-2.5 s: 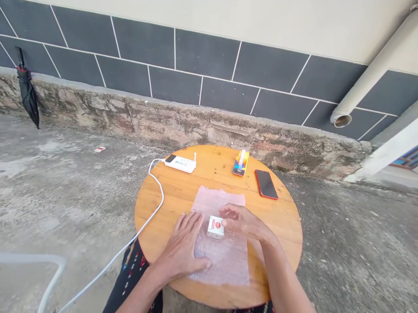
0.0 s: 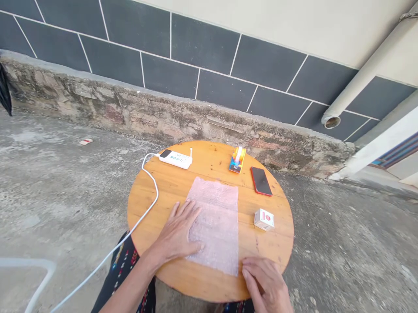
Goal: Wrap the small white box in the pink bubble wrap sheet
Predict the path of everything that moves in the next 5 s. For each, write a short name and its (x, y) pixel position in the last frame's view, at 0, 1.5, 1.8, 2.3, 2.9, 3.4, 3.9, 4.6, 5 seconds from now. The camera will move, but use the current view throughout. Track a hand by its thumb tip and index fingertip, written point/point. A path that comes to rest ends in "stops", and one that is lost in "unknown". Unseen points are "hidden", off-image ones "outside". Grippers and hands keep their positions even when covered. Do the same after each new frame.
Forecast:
left hand: (198, 245)/(201, 208) (197, 235)/(201, 212) unknown
right hand: (247, 272)/(241, 270) (227, 209)/(226, 202) (213, 201)/(213, 192) (226, 197)/(224, 192) (225, 198)/(220, 193) stops

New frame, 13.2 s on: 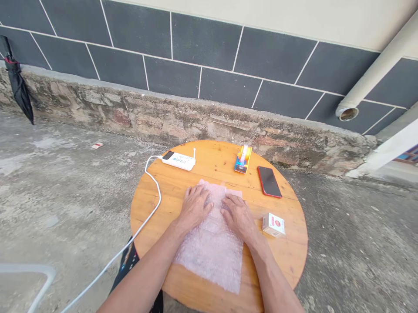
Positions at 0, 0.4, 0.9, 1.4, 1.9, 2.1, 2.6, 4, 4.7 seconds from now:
pink bubble wrap sheet: (214, 232) (214, 232) (214, 232) (214, 231) (215, 230) (214, 229) (214, 227) stops
left hand: (211, 203)/(211, 195) (211, 203)/(211, 196) (210, 203)/(210, 193) (210, 203)/(210, 194) (208, 202)/(209, 193) (208, 200)/(209, 192) (206, 200)/(206, 191) (201, 214)/(202, 201) (197, 220)/(200, 206)
right hand: (224, 210)/(221, 202) (224, 210)/(221, 202) (229, 209)/(225, 200) (221, 209)/(219, 196) (239, 203)/(238, 197) (233, 202)/(233, 192) (231, 204)/(231, 194) (235, 219)/(230, 207) (241, 241)/(237, 226)

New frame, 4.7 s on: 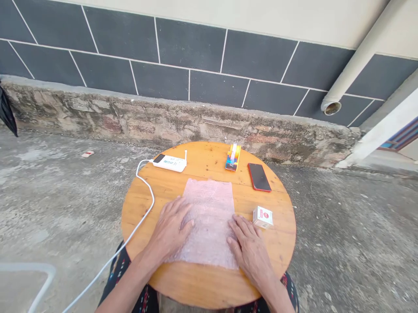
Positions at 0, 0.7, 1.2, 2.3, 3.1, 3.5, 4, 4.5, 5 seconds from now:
small white box with red logo: (263, 217) (263, 217) (263, 217) (262, 218) (206, 212) stops
left hand: (190, 220)/(192, 206) (183, 239)/(186, 223) stops
right hand: (233, 236)/(229, 222) (232, 241)/(225, 228) (232, 276)/(225, 260) (260, 221)/(262, 207) (210, 217)/(205, 202) (209, 221)/(205, 206) stops

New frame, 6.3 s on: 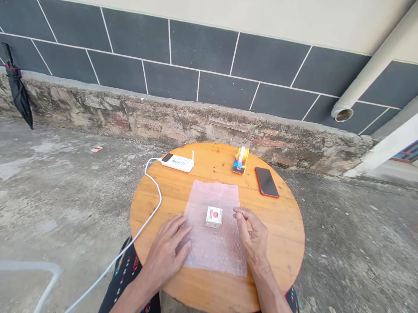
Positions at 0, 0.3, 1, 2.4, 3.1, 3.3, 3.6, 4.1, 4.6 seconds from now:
left hand: (186, 240)/(192, 228) (188, 250)/(196, 239) (187, 265)/(198, 256) (187, 262)/(196, 257) (188, 259)/(195, 256) (188, 261)/(196, 257) (188, 262)/(196, 256) (189, 259)/(197, 255) (189, 259)/(196, 255)
right hand: (240, 215)/(235, 212) (238, 216)/(233, 214) (238, 216)/(234, 214) (230, 220)/(225, 220) (224, 223)/(220, 225) (225, 222)/(219, 225) (225, 222)/(220, 225) (227, 222)/(222, 217) (221, 227)/(217, 211)

